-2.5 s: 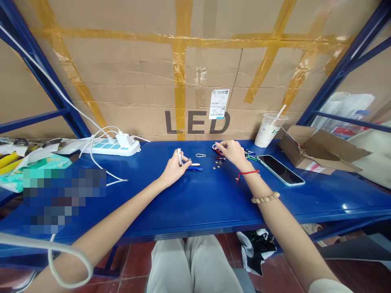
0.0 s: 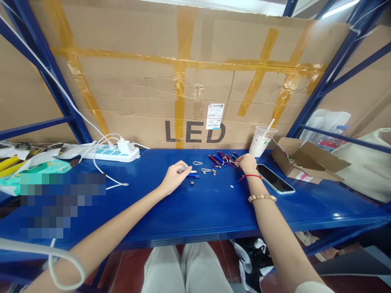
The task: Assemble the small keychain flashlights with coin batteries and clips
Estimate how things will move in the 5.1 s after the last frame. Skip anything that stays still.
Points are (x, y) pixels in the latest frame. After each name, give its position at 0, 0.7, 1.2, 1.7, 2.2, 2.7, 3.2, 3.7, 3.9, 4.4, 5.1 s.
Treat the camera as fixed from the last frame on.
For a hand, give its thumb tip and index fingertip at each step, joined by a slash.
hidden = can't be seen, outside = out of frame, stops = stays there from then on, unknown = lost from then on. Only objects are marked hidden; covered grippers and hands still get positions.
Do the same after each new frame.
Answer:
silver mini flashlight body: (181, 169) (182, 170) (182, 169) (183, 171) (189, 174) (189, 172) (186, 171) (187, 171) (186, 172) (181, 168) (186, 173)
silver coin battery: hidden hidden hidden hidden (189, 161) (183, 166) (182, 166) hidden hidden hidden hidden
left hand: (192, 166)/(187, 175) (193, 166)/(186, 178) (188, 162)/(188, 181) (190, 164)/(190, 183) (191, 171)/(189, 182) (191, 170)/(190, 178) (189, 169)/(187, 177) (185, 171)/(187, 174) (186, 171)/(187, 175) (187, 163)/(181, 180) (193, 170)/(185, 183)

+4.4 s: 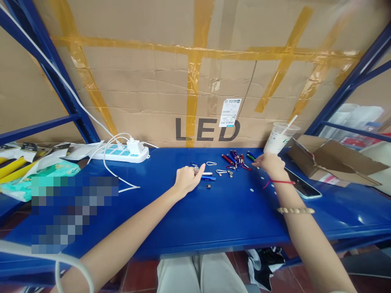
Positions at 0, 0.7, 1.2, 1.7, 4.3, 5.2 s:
silver mini flashlight body: (197, 170) (203, 176) (204, 176) (202, 177) (199, 174) (196, 173)
silver coin battery: hidden hidden (212, 160) (203, 175) hidden hidden
left hand: (204, 165)/(197, 183) (212, 173)/(202, 187) (213, 176)/(203, 186) (208, 176)/(203, 183) (204, 170)/(202, 181) (198, 175)/(199, 181)
right hand: (249, 157)/(254, 160) (248, 169)/(250, 168) (215, 162)/(213, 161) (207, 177)/(203, 177) unknown

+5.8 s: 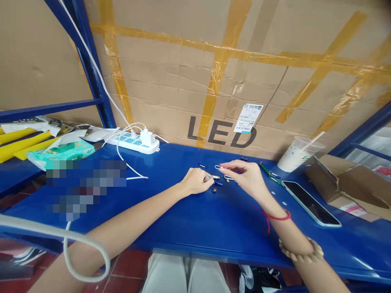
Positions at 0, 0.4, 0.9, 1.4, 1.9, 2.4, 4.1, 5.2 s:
silver mini flashlight body: (207, 178) (207, 179) (199, 167) (205, 177) (202, 172) (200, 170) (206, 181) (217, 173)
small metal flashlight end cap: (214, 190) (214, 190) (214, 190) (216, 188) (212, 180) (215, 172) (213, 182) (221, 174)
silver coin battery: (220, 167) (210, 176) hidden hidden hidden hidden hidden hidden
left hand: (211, 178)/(204, 186) (212, 178)/(203, 188) (205, 164)/(200, 178) (210, 175)/(200, 183) (204, 173)/(196, 178) (205, 170)/(194, 175) (207, 177)/(202, 185) (215, 175)/(216, 180)
right hand: (222, 169)/(221, 167) (213, 178)/(209, 178) (214, 185)/(214, 178) (217, 190)/(215, 191) (214, 184)/(210, 183) (215, 174)/(213, 172) (213, 181)/(215, 192) (225, 173)/(226, 182)

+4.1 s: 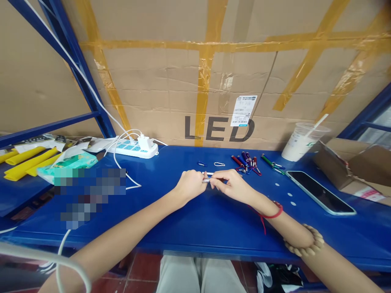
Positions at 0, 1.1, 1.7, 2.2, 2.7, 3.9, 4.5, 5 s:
silver mini flashlight body: (205, 179) (213, 170) (214, 171) (213, 173) (205, 166) (194, 158) (204, 166) (208, 166)
small metal flashlight end cap: (210, 179) (218, 171) (218, 171) (216, 171) hidden hidden hidden hidden
left hand: (205, 175)/(202, 183) (212, 172)/(213, 177) (210, 174)/(212, 174) (211, 174)/(213, 176) (207, 168)/(208, 168) (200, 156)/(201, 159) (212, 165)/(212, 170) (209, 162)/(211, 171)
right hand: (210, 178)/(213, 190) (220, 169)/(223, 179) (217, 170)/(222, 185) (215, 168)/(218, 181) (223, 162)/(221, 163) (220, 168)/(220, 166) (220, 164)/(224, 165) (221, 160)/(220, 163)

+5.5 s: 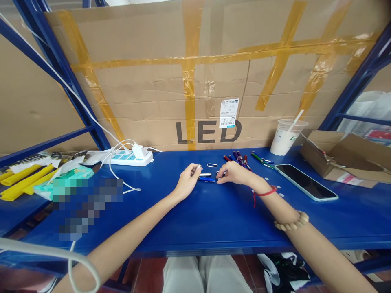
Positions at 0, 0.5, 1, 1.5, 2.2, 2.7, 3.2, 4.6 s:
silver mini flashlight body: (195, 169) (196, 170) (201, 172) (205, 176) (204, 177) (203, 174) (200, 170) (201, 171)
left hand: (201, 167)/(202, 170) (202, 167)/(204, 170) (205, 171)/(209, 172) (207, 177)/(211, 180) (204, 178)/(210, 180) (202, 175)/(207, 176) (201, 170)/(206, 168) (202, 172)/(210, 167)
right hand: (217, 183)/(216, 181) (213, 170)/(216, 168) (209, 169)/(205, 171) (209, 174)/(211, 176) (206, 177)/(212, 180) (205, 176)/(208, 178) (205, 170)/(205, 171) (205, 169)/(205, 171)

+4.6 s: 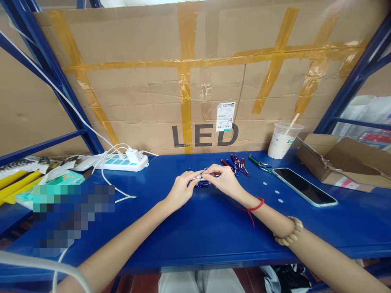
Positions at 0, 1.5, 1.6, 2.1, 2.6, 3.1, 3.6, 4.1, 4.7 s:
silver mini flashlight body: (197, 177) (200, 184) (199, 182) (198, 178) (187, 168) (198, 176) (202, 179) (204, 181) (204, 188)
left hand: (198, 177)/(206, 172) (202, 185)/(200, 187) (201, 185)/(199, 187) (201, 180)/(205, 173) (193, 169)/(192, 167) (202, 178)/(202, 176) (203, 181)/(206, 180) (204, 182)/(211, 183) (207, 190)/(210, 196)
right hand: (202, 174)/(202, 177) (200, 180)/(206, 187) (199, 179)/(207, 187) (200, 174)/(205, 181) (226, 156)/(229, 158) (226, 174)/(229, 175) (216, 173)/(215, 173) (208, 180)/(209, 180) (207, 188)/(211, 188)

